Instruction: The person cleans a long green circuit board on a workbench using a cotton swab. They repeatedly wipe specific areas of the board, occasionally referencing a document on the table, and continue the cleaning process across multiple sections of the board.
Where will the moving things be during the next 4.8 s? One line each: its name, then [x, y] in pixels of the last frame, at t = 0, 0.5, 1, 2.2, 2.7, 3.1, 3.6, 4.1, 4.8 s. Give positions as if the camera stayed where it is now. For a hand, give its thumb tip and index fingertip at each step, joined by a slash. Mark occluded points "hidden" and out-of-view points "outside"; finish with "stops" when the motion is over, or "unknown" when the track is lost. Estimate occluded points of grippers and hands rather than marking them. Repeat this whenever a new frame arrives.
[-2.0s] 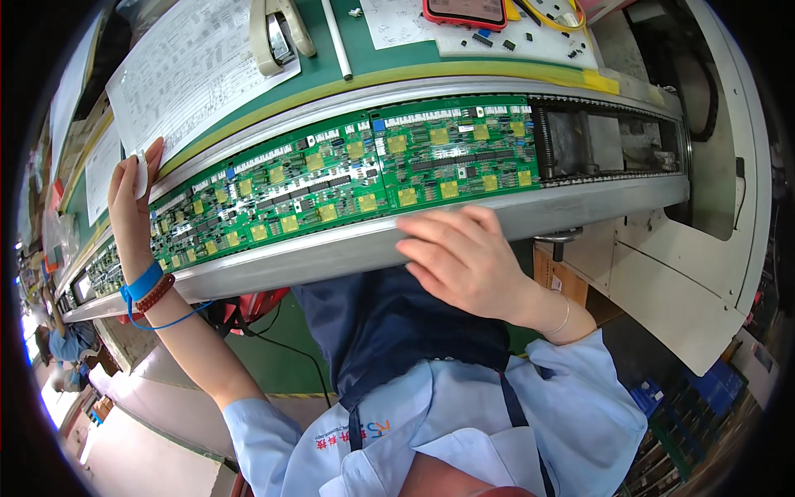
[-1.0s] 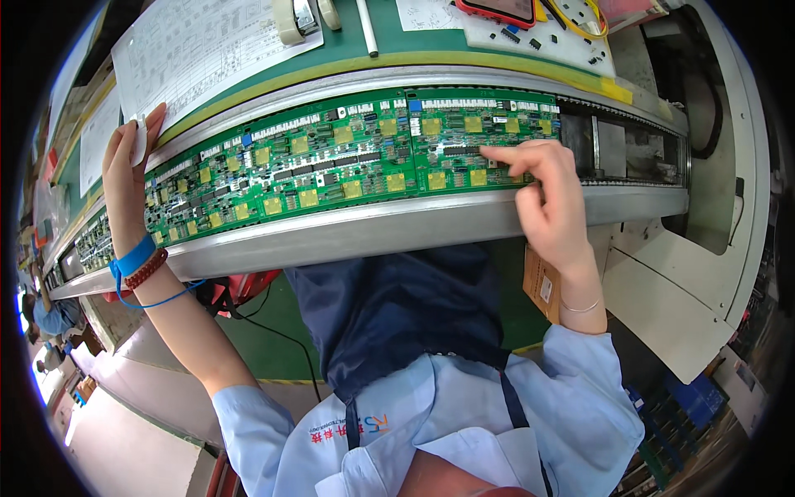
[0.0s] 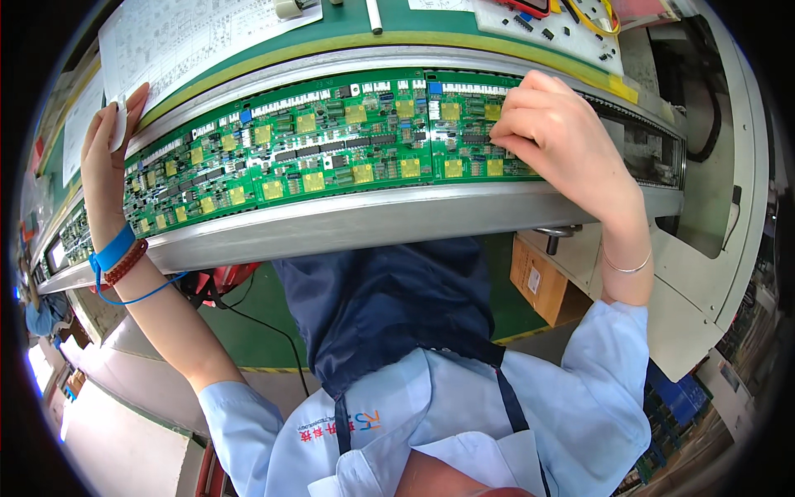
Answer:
green circuit board: [499, 129] [512, 131] [520, 132] [536, 145] stops
green circuit board: [335, 140] [335, 140] [335, 140] [362, 135] [363, 143] [363, 143] [363, 143] [363, 143] [390, 134]
white label backing strip: [118, 124] [120, 123] [118, 124] [352, 242] [381, 245] [375, 237] [355, 233] [354, 233] [376, 224]
left hand: [109, 104]/[127, 100] [110, 104]/[130, 97] [109, 104]/[131, 97] [337, 221]/[335, 213] [372, 222]/[365, 218] [369, 224]/[365, 225] [343, 214]/[337, 217] [337, 214]/[336, 217] [359, 222]/[360, 220]
right hand: [505, 139]/[506, 132] [501, 138]/[507, 135] [504, 146]/[509, 145] [417, 205]/[395, 181] [410, 230]/[406, 199] [403, 224]/[405, 210] [421, 106]/[435, 107] [422, 102]/[439, 97] [483, 163]/[476, 143]

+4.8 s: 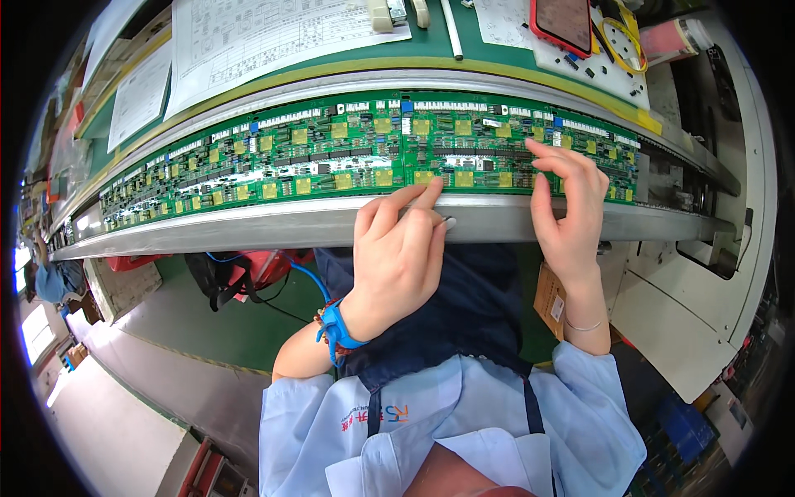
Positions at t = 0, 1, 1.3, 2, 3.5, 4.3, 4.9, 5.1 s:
green circuit board: [482, 145] [511, 147] [506, 148] [490, 148] [489, 145] [497, 143] stops
white label backing strip: [448, 225] [436, 154] [424, 150] [409, 163] [457, 197] [412, 230] stops
left hand: [433, 222]/[436, 219] [426, 128]/[428, 118] [414, 122]/[411, 120] [397, 136]/[396, 133] [440, 191]/[445, 181] [398, 208]/[395, 211] stops
right hand: [540, 181]/[537, 163] [571, 190]/[570, 178] [549, 192]/[550, 176] [550, 167]/[548, 131] [513, 198]/[490, 160] [505, 202]/[480, 160] [476, 183]/[467, 166] [523, 206]/[514, 188]

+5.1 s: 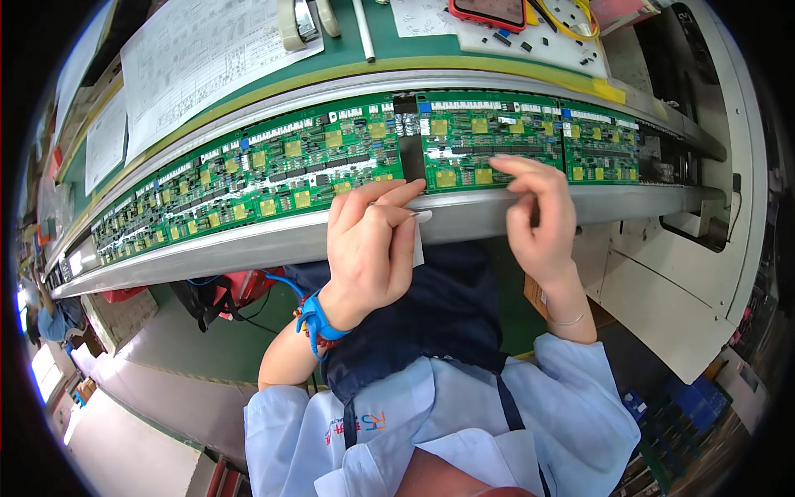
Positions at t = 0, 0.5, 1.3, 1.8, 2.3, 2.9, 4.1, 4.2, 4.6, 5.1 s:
green circuit board: [604, 145] [604, 145] [604, 145] [604, 145] [604, 145] [604, 145] [604, 145] [604, 145] [604, 145] [621, 149]
green circuit board: [494, 142] [494, 142] [494, 142] [494, 142] [494, 142] [494, 142] [494, 142] [494, 142] [494, 139] [515, 133]
white label backing strip: [420, 234] [474, 223] [468, 222] [458, 237] [432, 236] [433, 238] [396, 246] [396, 246] [386, 249] [372, 248]
left hand: [408, 216]/[407, 218] [458, 224]/[460, 218] [455, 220]/[455, 219] [447, 223]/[450, 218] [414, 216]/[418, 219] [415, 217]/[418, 221] [385, 227]/[379, 226] [385, 226]/[379, 225] [375, 230]/[368, 229] [361, 233]/[354, 229]
right hand: [520, 197]/[512, 182] [543, 218]/[541, 210] [494, 215]/[490, 200] [546, 229]/[547, 216] [528, 222]/[523, 182] [538, 216]/[535, 175] [508, 201]/[505, 175] [504, 202]/[501, 178] [421, 229]/[419, 206] [438, 217]/[438, 190]

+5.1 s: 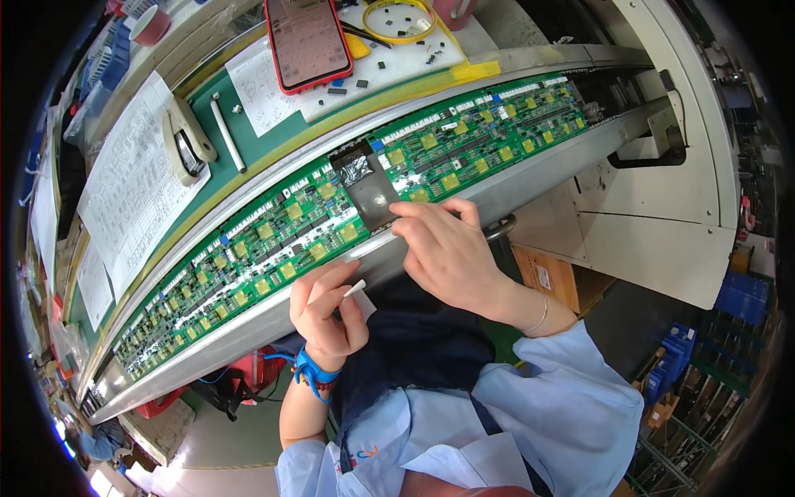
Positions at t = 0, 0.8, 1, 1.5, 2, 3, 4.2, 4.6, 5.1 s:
green circuit board: [545, 114] [562, 109] [572, 108] [618, 91] hidden hidden hidden hidden hidden
green circuit board: [447, 147] [475, 134] [482, 130] [566, 100] [623, 89] hidden hidden hidden hidden
green circuit board: [296, 225] [296, 225] [296, 225] [296, 225] [296, 225] [296, 225] [312, 222] [322, 214] [322, 214]
white label backing strip: [361, 298] [356, 297] [356, 297] [350, 298] [348, 303] [346, 297] [328, 300] [329, 299] [329, 291]
left hand: [347, 289]/[339, 288] [342, 287]/[337, 285] [338, 289]/[337, 286] [338, 286]/[331, 286] [333, 290]/[326, 291] [339, 295]/[328, 298] [312, 299]/[304, 299] [313, 299]/[305, 300] [322, 293]/[308, 292]
right hand: [411, 249]/[399, 226] [431, 216]/[424, 197] [437, 209]/[437, 187] [517, 133]/[527, 120] [586, 94]/[597, 87] [368, 239]/[373, 228] [319, 183]/[330, 176] [334, 181]/[332, 173] [349, 186]/[337, 176]

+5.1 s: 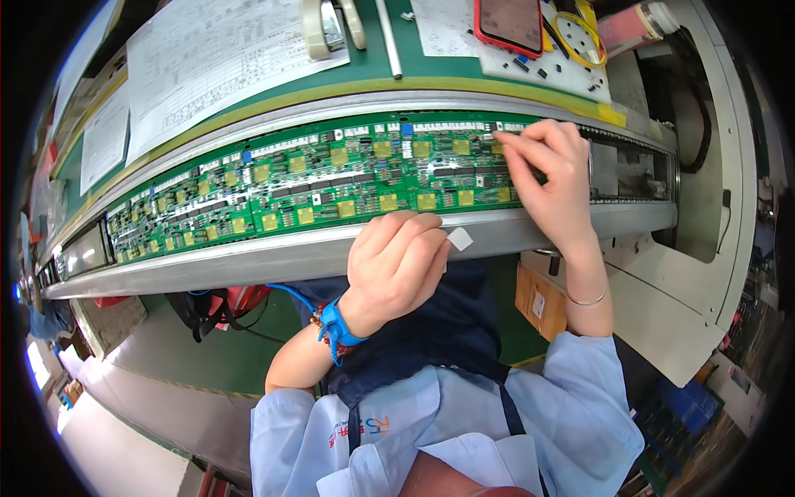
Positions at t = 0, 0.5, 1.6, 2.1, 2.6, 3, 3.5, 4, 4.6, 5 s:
green circuit board: [478, 164] [478, 164] [478, 164] [478, 164] [487, 167] [503, 162] stops
green circuit board: [327, 181] [327, 181] [327, 181] [327, 181] [327, 181] [347, 179] [354, 173] stops
white label backing strip: [458, 240] hidden hidden [454, 244] [431, 254] [428, 261] [441, 268] [396, 265] [448, 191] outside
left hand: [440, 240]/[441, 233] [452, 238]/[443, 227] [453, 243]/[451, 225] [437, 240]/[440, 235] [415, 238]/[418, 238] [412, 251]/[412, 244] [419, 281]/[408, 278] [351, 273]/[328, 257] [47, 265]/[43, 267] [39, 251]/[37, 255]
right hand: [508, 155]/[503, 140] [523, 129]/[521, 118] [526, 130]/[532, 126] [561, 152]/[558, 141] [513, 210]/[511, 184] [473, 247]/[474, 210] [424, 266]/[430, 256] [399, 260]/[407, 250] [464, 199]/[477, 195] outside

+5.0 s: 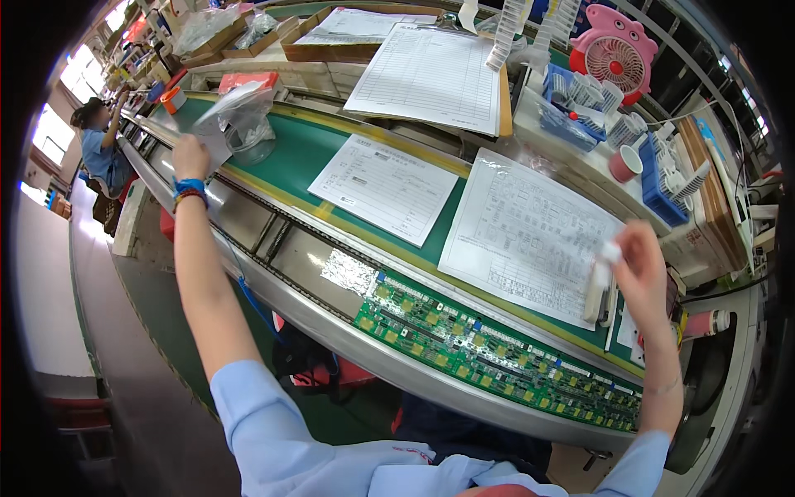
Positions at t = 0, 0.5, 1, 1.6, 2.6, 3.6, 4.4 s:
white label backing strip: [606, 261] [473, 145] [496, 54] [605, 202] [588, 474] [577, 454] [577, 454]
printed paper document: [226, 122] [190, 127] [275, 158] [369, 121] hidden hidden hidden
clipboard form sheets: [429, 77] [430, 74] [436, 33] [415, 72] [415, 72] hidden hidden
left hand: [199, 146]/[191, 143] [179, 199]/[174, 180] [233, 206]/[226, 177] [325, 136]/[296, 115] [585, 475]/[594, 464] [574, 458]/[584, 452] [575, 457]/[585, 451]
right hand: [610, 255]/[614, 236] [481, 139]/[474, 137] [500, 45]/[497, 40] [618, 202]/[608, 187] [575, 471]/[586, 464] [612, 429]/[621, 421] [621, 423]/[625, 417]

